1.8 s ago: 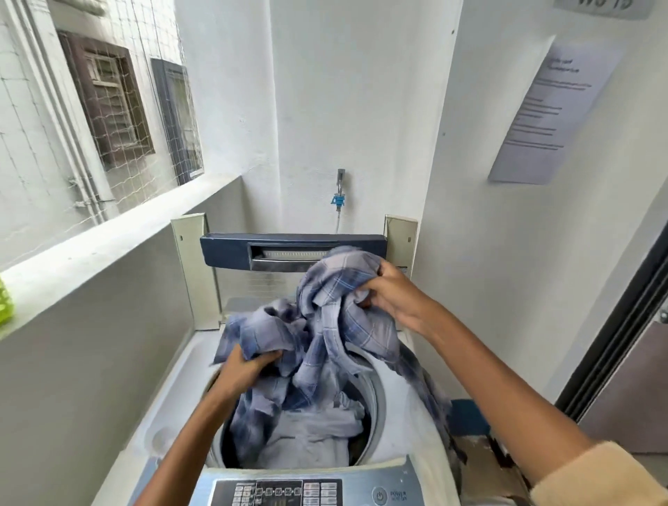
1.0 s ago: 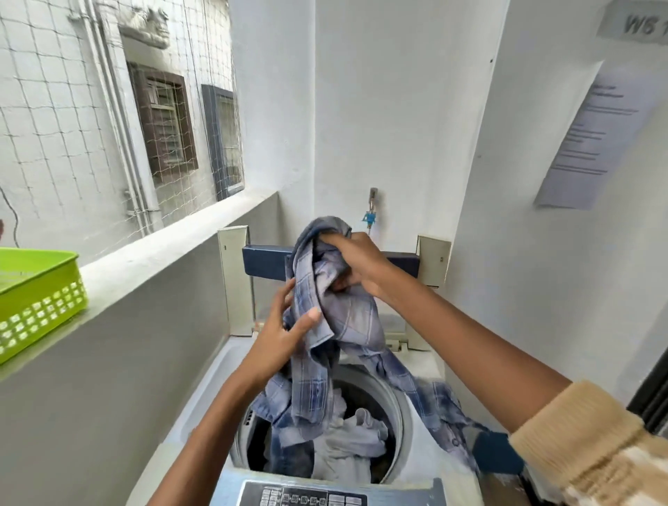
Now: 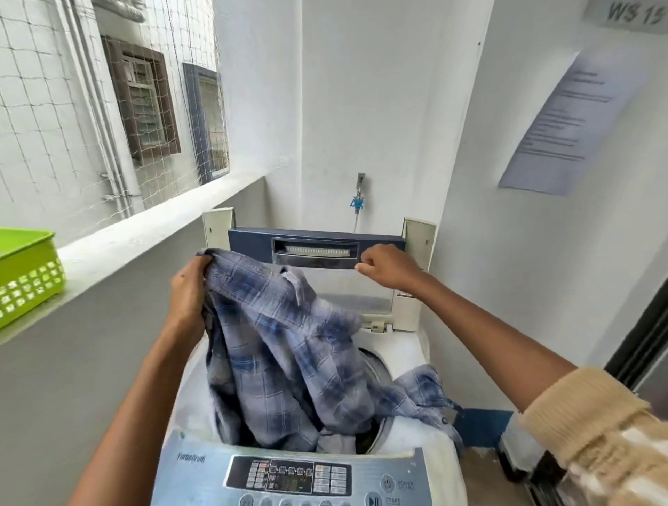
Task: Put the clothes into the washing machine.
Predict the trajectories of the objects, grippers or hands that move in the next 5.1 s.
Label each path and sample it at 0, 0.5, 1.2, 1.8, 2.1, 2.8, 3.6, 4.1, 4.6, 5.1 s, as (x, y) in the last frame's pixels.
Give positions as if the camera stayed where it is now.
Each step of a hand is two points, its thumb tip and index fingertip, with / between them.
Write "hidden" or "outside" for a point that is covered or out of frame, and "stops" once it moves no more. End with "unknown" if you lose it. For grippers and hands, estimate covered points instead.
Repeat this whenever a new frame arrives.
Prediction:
blue plaid shirt: (287, 355) (268, 365) (276, 369) (316, 282) (314, 305) (315, 421) (270, 434) stops
left hand: (210, 252)/(220, 264) (185, 260)/(201, 269) (249, 268)/(249, 273) (220, 177)/(212, 157) (224, 204)/(231, 178) (286, 384)/(290, 360) (570, 460)/(572, 466) outside outside outside
right hand: (358, 263)/(373, 273) (398, 403)/(399, 398) (332, 373)/(341, 363) (400, 168)/(400, 151) (395, 202)/(382, 171) (363, 384)/(362, 352) (584, 504)/(578, 501) outside outside outside

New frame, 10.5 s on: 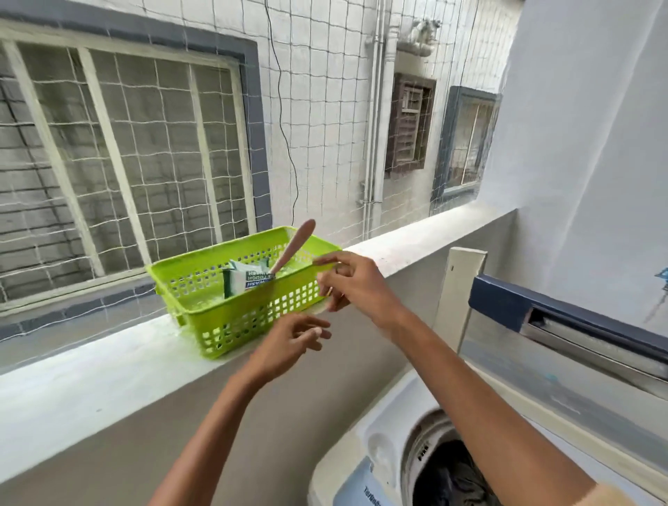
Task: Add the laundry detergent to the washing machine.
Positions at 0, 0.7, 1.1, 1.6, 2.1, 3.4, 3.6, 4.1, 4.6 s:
white detergent drawer: hidden hidden (531, 426) (546, 444) (544, 440) (545, 450) (544, 447) (538, 428) (538, 428)
left hand: (318, 329)/(331, 326) (393, 329)/(404, 332) (475, 392)/(485, 400) (523, 427)/(525, 441) (507, 411)/(523, 441) (501, 431)/(516, 462) (497, 432)/(513, 462) (471, 380)/(480, 383) (321, 268)/(330, 262)
right hand: (317, 277)/(312, 266) (324, 247)/(322, 235) (553, 425)/(550, 424) (568, 460)/(556, 460) (576, 454)/(557, 461) (575, 482)/(553, 486) (572, 467)/(547, 484) (540, 427)/(542, 426) (339, 266)/(337, 252)

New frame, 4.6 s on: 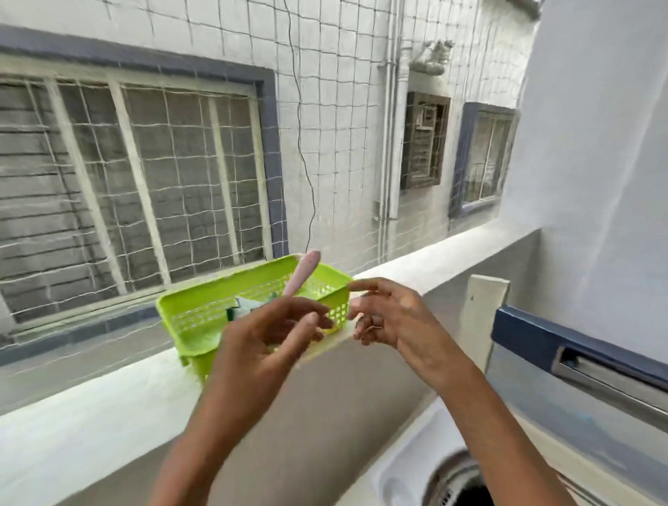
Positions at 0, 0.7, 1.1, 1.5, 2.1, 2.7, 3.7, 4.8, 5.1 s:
pink plastic spoon: (299, 278) (267, 279) (298, 280) (301, 270) (310, 283) (398, 276) outside outside outside
left hand: (323, 319)/(334, 310) (266, 335)/(240, 318) (267, 335)/(248, 294) (267, 333)/(249, 282) (267, 334)/(248, 289) (313, 274)/(303, 252) outside/(555, 494) outside/(557, 493) outside/(559, 490)
right hand: (346, 306)/(344, 290) (255, 274)/(258, 294) (301, 268)/(293, 280) (309, 250)/(304, 265) (337, 265)/(330, 275) (424, 264)/(415, 268) outside outside outside

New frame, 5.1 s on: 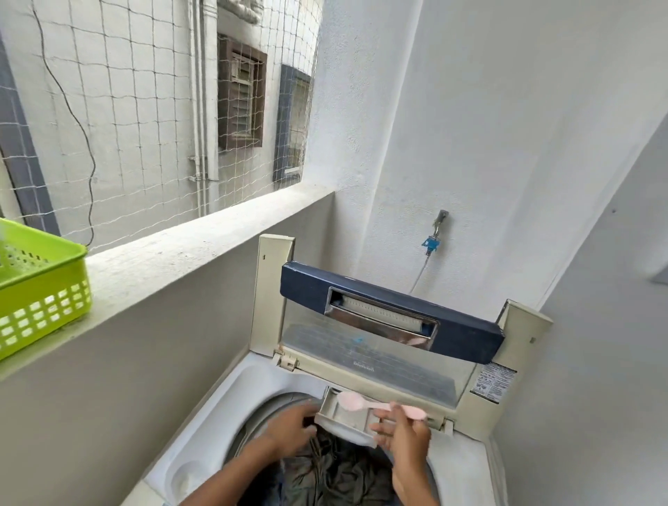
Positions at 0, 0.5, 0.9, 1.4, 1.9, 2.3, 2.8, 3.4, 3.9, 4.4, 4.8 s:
pink plastic spoon: (380, 407) (257, 282) outside outside outside outside (103, 239) (388, 342) (391, 412) (374, 421) (368, 428)
left hand: (314, 430)/(332, 405) outside/(1, 291) outside outside outside outside outside (301, 372)/(311, 372) (315, 448)/(329, 412) (318, 456)/(329, 412) (321, 455)/(331, 409)
right hand: (392, 405)/(385, 407) (292, 262)/(278, 275) (40, 175)/(13, 203) outside outside (31, 226)/outside (159, 219)/(139, 226) (422, 333)/(409, 337) (415, 410)/(404, 414) (376, 429)/(373, 418) (367, 443)/(356, 423)

